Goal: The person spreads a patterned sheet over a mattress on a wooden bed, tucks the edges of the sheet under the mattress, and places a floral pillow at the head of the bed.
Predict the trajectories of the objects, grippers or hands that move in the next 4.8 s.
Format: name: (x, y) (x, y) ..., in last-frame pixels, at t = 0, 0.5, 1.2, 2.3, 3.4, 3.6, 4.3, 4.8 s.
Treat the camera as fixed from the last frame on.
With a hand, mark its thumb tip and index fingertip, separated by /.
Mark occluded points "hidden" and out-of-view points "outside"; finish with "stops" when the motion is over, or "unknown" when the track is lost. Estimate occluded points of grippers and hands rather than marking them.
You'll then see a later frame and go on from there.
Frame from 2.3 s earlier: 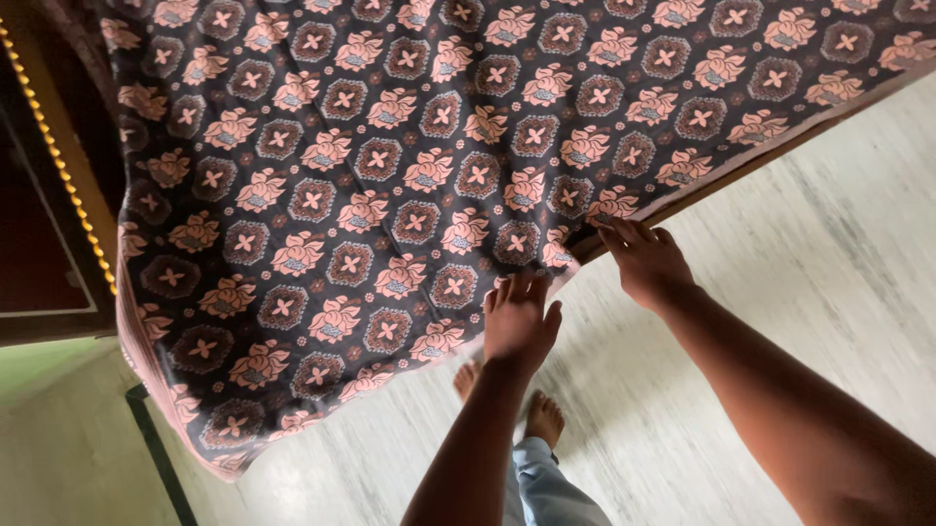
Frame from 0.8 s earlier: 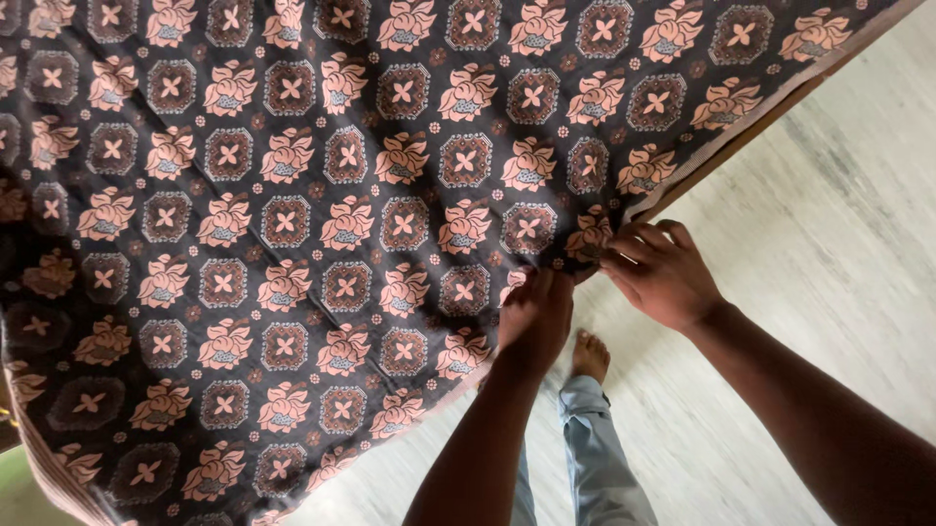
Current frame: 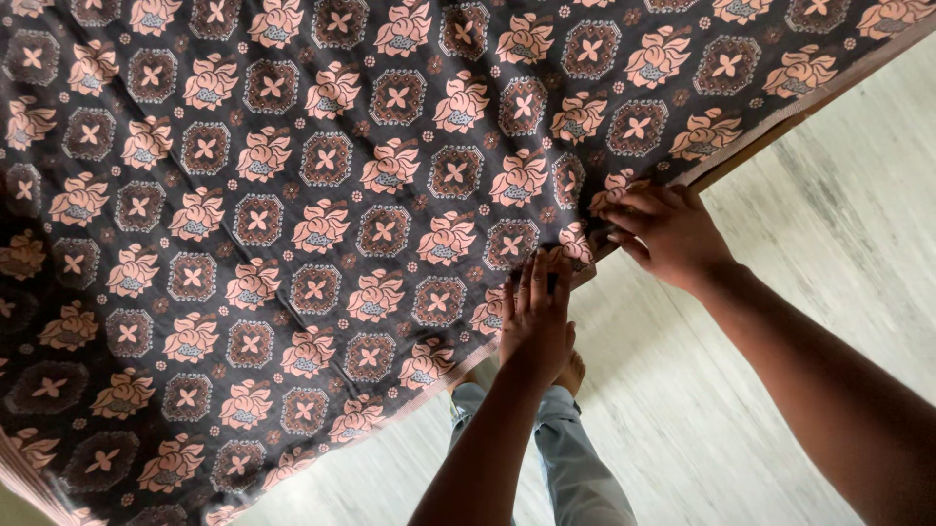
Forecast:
dark bedsheet with pink floral pattern: (366, 190) (382, 178) (226, 63) stops
left hand: (573, 326)/(558, 259) (583, 330)/(561, 268) (508, 377)/(462, 327) outside outside outside outside outside
right hand: (617, 239)/(609, 213) (658, 222)/(657, 206) (573, 329)/(592, 249) outside outside outside outside outside

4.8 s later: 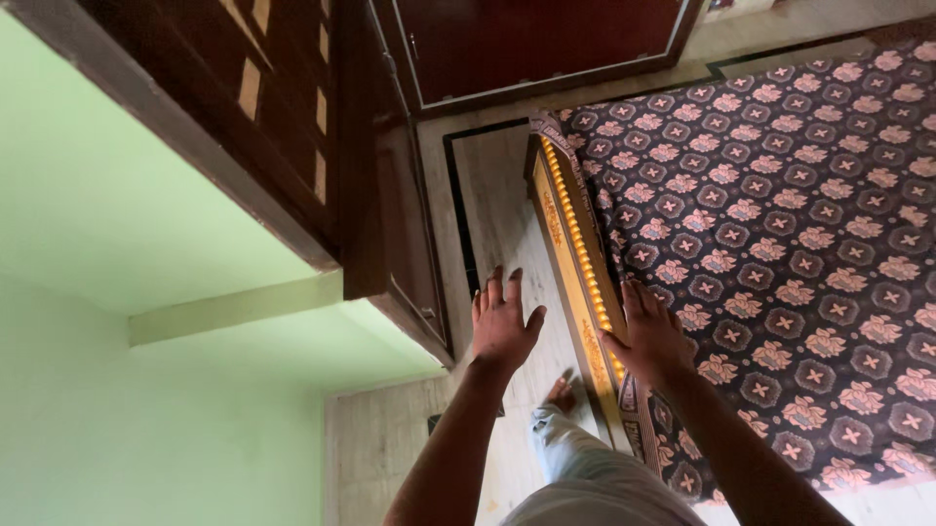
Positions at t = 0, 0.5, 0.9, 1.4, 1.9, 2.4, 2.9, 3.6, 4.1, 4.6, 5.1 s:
dark bedsheet with pink floral pattern: (782, 256) (782, 256) (782, 256) (782, 256) (723, 266) (681, 300) (676, 302) (656, 275) (659, 278) (656, 271) (657, 250)
left hand: (542, 311)/(518, 269) (562, 206)/(547, 170) (579, 170)/(574, 142) (595, 148)/(600, 131) (604, 180)/(604, 174) (596, 220)/(597, 216) (600, 212)/(600, 215) (589, 182)/(596, 179) (529, 134)/(534, 129) (556, 135)/(547, 153) (527, 109)/(524, 122)
right hand: (602, 334)/(633, 283) (619, 244)/(654, 202) (632, 224)/(671, 189) (614, 203)/(652, 183) (607, 223)/(633, 218) (599, 242)/(616, 241) (601, 258)/(602, 259) (587, 227)/(599, 226) (586, 235)/(587, 223) (566, 243)/(566, 239) (560, 228)/(562, 224)

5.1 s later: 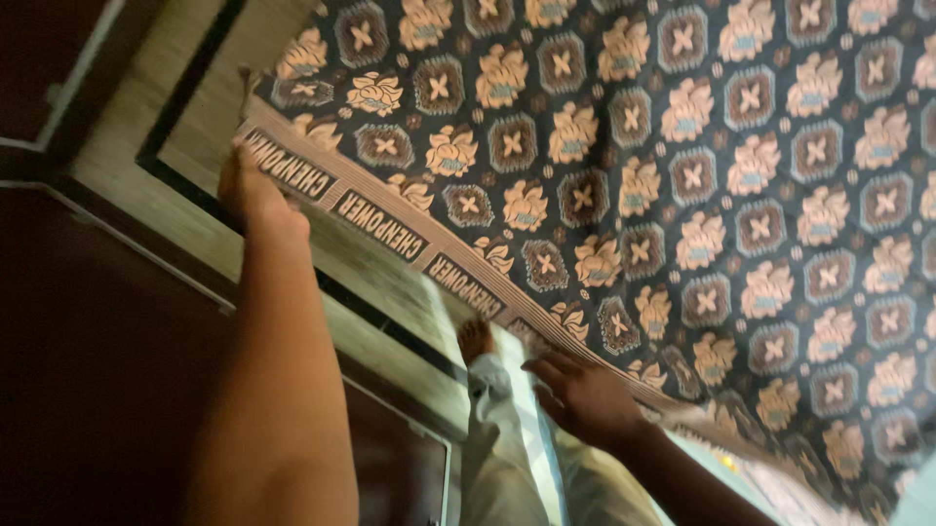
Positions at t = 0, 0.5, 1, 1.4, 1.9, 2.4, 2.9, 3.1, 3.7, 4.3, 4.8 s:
dark bedsheet with pink floral pattern: (629, 183) (637, 144) (666, 181) (734, 217) (795, 262) (783, 275) (736, 280) (695, 244) (696, 222) outside outside
left hand: (230, 143)/(249, 151) (275, 179)/(305, 181) (502, 305)/(470, 302) (717, 441)/(726, 391) (724, 459)/(744, 445) (709, 457)/(719, 455) (609, 402)/(612, 400) (583, 402)/(586, 396) (665, 443)/(687, 394) outside/(879, 515) outside
right hand: (538, 393)/(530, 371) (551, 370)/(553, 329) (618, 395)/(633, 344) (691, 449)/(711, 390) (770, 476)/(757, 456) (786, 504)/(787, 477) outside outside outside outside outside

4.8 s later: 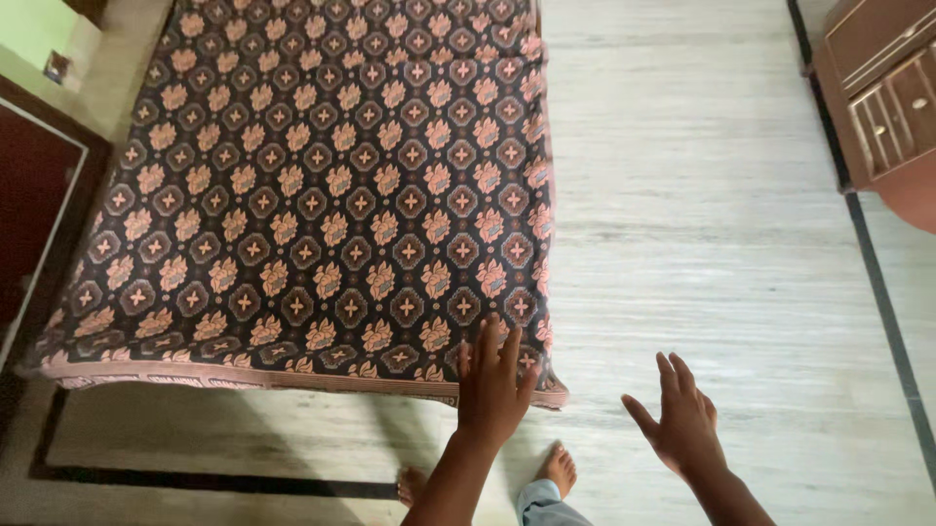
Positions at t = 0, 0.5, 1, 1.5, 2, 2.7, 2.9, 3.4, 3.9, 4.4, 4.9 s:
left hand: (537, 366)/(516, 325) (641, 352)/(614, 302) (688, 246)/(668, 204) (774, 137)/(766, 88) (873, 46)/(865, 4) outside outside outside outside outside outside
right hand: (626, 401)/(666, 356) (705, 383)/(758, 335) (751, 317)/(813, 266) (823, 204)/(901, 162) (920, 114)/outside outside outside outside outside outside outside

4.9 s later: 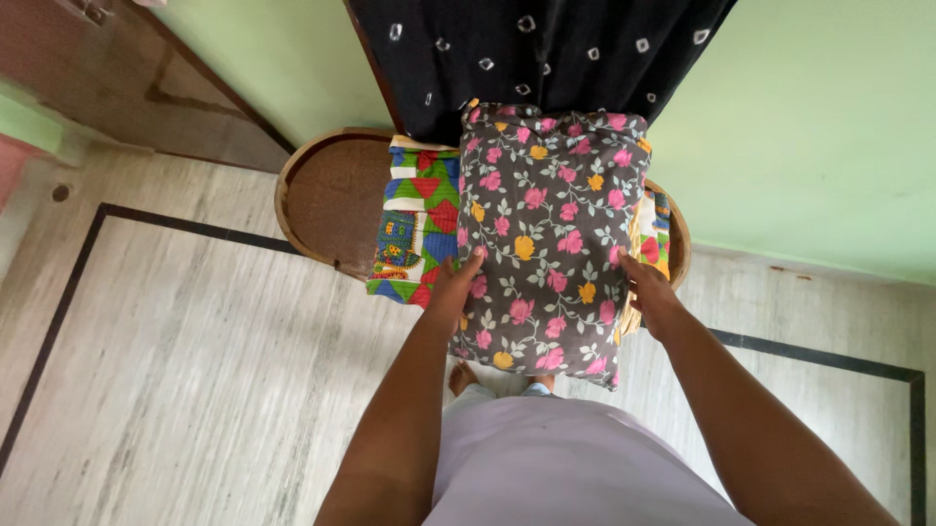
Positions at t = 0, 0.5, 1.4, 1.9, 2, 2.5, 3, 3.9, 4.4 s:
grey pillow with pink and yellow flowers: (546, 238) (501, 223) (264, 181) (228, 229) (229, 251) (188, 396) (189, 514) outside outside
left hand: (475, 252)/(452, 256) (419, 238)/(428, 251) (120, 237)/(160, 222) (70, 315)/(107, 288) (63, 352)/(100, 318) outside outside outside outside
right hand: (624, 254)/(617, 261) (567, 191)/(551, 209) (276, 88)/(280, 120) (221, 132)/(226, 163) (215, 160)/(224, 185) (148, 328)/(161, 338) (116, 460)/(153, 447) outside outside

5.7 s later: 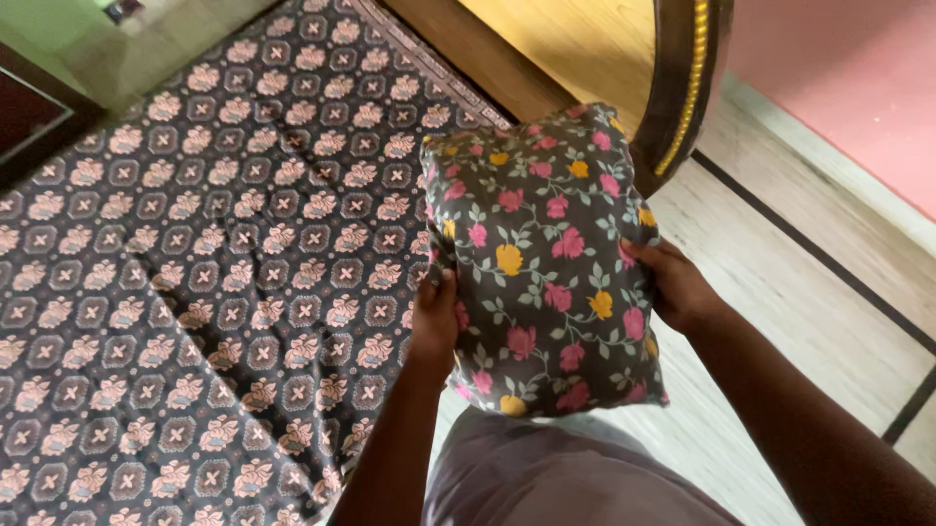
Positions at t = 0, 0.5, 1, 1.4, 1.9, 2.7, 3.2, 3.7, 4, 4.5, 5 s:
dark bedsheet with pink floral pattern: (219, 292) (219, 292) (219, 292) (219, 292) (219, 292) (219, 292) (342, 378) (340, 378) (343, 370) (347, 366) (333, 363)
grey pillow with pink and yellow flowers: (541, 263) (527, 226) (498, 193) (498, 185) (513, 177) (533, 180) stops
left hand: (448, 271)/(458, 275) (447, 239)/(457, 239) (447, 218)/(458, 216) (473, 205)/(479, 207) (514, 193)/(487, 203) (484, 352)/(446, 332) (460, 363)/(459, 358) (480, 352)/(473, 345) (491, 348)/(475, 331) (516, 332)/(494, 312) (533, 357)/(506, 326)
right hand: (630, 243)/(620, 240) (589, 175)/(573, 175) (541, 137)/(533, 140) (519, 127)/(524, 128) (552, 164)/(554, 130) (494, 328)/(473, 311) (476, 346)/(476, 345) (492, 343)/(482, 338) (514, 322)/(502, 310) (533, 307)/(523, 295) (536, 342)/(505, 306)

